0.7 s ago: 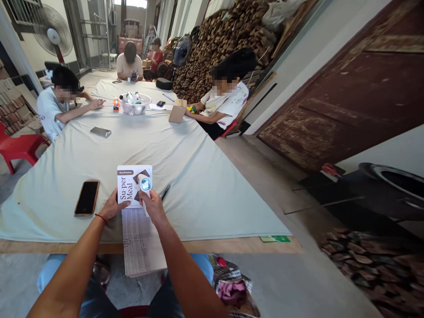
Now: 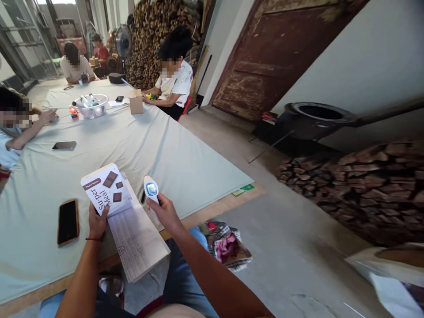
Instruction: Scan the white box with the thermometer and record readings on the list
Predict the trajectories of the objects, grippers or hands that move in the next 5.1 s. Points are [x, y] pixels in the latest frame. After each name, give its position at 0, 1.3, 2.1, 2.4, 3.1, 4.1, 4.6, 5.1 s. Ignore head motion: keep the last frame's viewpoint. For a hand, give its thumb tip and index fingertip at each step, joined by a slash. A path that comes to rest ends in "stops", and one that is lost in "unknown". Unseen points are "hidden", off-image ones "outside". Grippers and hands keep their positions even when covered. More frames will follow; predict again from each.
white Super Meal box: [106, 191] [115, 193] [126, 191] stops
white and blue infrared thermometer: [152, 189] [178, 203] stops
black pen: [143, 198] [147, 198] [152, 217] [151, 211] stops
left hand: [107, 205]/[100, 201] [119, 211]/[105, 202] [129, 218]/[106, 199] stops
right hand: [146, 199]/[148, 203] [153, 192]/[150, 195] [140, 216]/[140, 215] stops

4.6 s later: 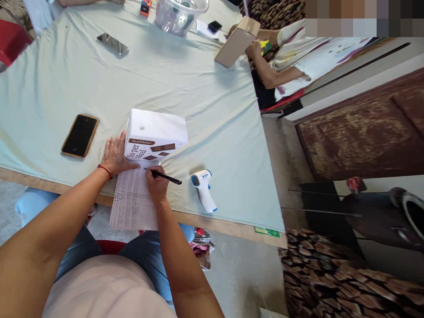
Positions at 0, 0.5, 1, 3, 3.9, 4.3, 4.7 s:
white Super Meal box: [155, 137] [155, 137] [156, 137] hidden [136, 126] stops
white and blue infrared thermometer: [203, 187] [203, 187] [203, 187] [203, 187] [158, 156] [155, 152] [151, 152]
black pen: [165, 176] [164, 176] [167, 176] [173, 178] [280, 202] stops
right hand: [148, 169]/[148, 171] [148, 169]/[148, 171] [150, 169]/[149, 171] [172, 172]/[169, 165] [147, 163]/[145, 169] [142, 159]/[140, 165] [138, 158]/[138, 163]

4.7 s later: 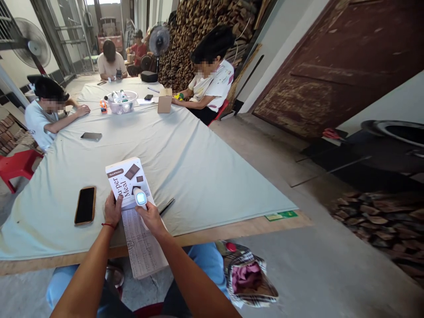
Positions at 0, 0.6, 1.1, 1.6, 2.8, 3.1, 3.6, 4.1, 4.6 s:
white Super Meal box: [128, 182] [130, 184] [135, 187] hidden [143, 189] stops
white and blue infrared thermometer: [140, 199] [176, 189] [194, 202] stops
black pen: [167, 207] [167, 207] [156, 220] [160, 214] [152, 214] [154, 214] [156, 213] [158, 212] [160, 212]
left hand: [120, 196]/[120, 194] [127, 199]/[122, 193] [132, 203]/[124, 194] unknown
right hand: [136, 206]/[139, 210] [173, 198]/[177, 193] [178, 207]/[175, 201] [173, 209]/[172, 210] [154, 210]/[156, 212] stops

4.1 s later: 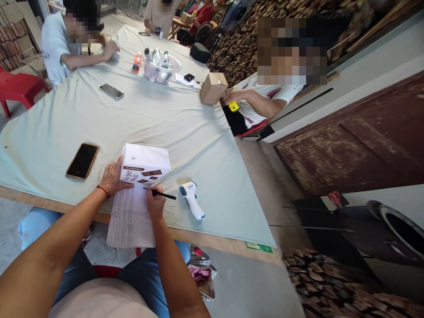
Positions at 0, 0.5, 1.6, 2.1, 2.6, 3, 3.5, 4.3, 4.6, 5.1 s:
white Super Meal box: [144, 165] [145, 165] [146, 165] [145, 165] [145, 165] [145, 165] [143, 163] [135, 153] stops
white and blue infrared thermometer: [191, 198] [191, 198] [191, 198] [191, 198] [191, 198] [191, 198] [191, 198] [178, 179] [150, 175] [146, 174]
black pen: [162, 194] [163, 195] [163, 194] [164, 195] [165, 195] [165, 195] [160, 200] [207, 197] stops
left hand: [131, 186]/[124, 158] [131, 186]/[124, 159] [131, 186]/[125, 161] [131, 186]/[124, 160] [131, 186]/[125, 163] [131, 186]/[125, 162] [128, 178]/[122, 158] [120, 162]/[119, 155] stops
right hand: [150, 189]/[150, 192] [150, 189]/[150, 192] [150, 189]/[151, 192] [150, 189]/[151, 192] [151, 188]/[152, 192] [152, 188]/[152, 191] [168, 196]/[164, 189] [169, 184]/[166, 190] [143, 182]/[141, 188] [139, 181]/[136, 183]

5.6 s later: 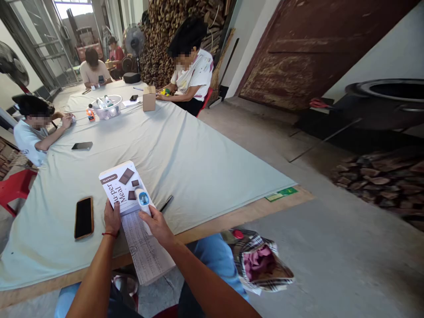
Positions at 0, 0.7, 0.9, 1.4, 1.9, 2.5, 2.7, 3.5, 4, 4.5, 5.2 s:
white Super Meal box: [122, 186] [122, 187] [124, 188] [137, 191] stops
white and blue infrared thermometer: [143, 200] [169, 190] [180, 186] [196, 196] stops
black pen: [166, 203] [166, 203] [166, 203] [150, 227] [146, 231] [143, 227] [144, 226] [150, 222] [152, 220] [155, 218] [161, 216]
left hand: [116, 202]/[114, 197] [120, 203]/[115, 197] [128, 207]/[116, 198] [138, 213]/[117, 199] [142, 218]/[114, 198] stops
right hand: [139, 212]/[139, 214] [166, 201]/[165, 193] [183, 196]/[184, 185] [176, 205]/[169, 204] [159, 207]/[162, 206] [158, 210]/[159, 211] stops

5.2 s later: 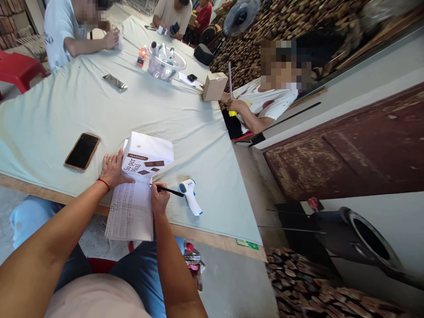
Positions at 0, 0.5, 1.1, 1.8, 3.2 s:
white Super Meal box: [147, 156] [147, 156] [147, 157] [141, 150] [138, 144]
white and blue infrared thermometer: [190, 194] [190, 194] [190, 194] [190, 194] [149, 168]
black pen: [169, 191] [170, 191] [169, 190] [160, 189] [169, 186]
left hand: [133, 182]/[122, 149] [133, 182]/[122, 149] [133, 183]/[122, 149] [126, 163]/[118, 142] [123, 154]/[123, 152]
right hand: [154, 184]/[153, 186] [155, 185]/[154, 187] [155, 185]/[154, 187] [173, 192]/[174, 179] [140, 173]/[137, 173]

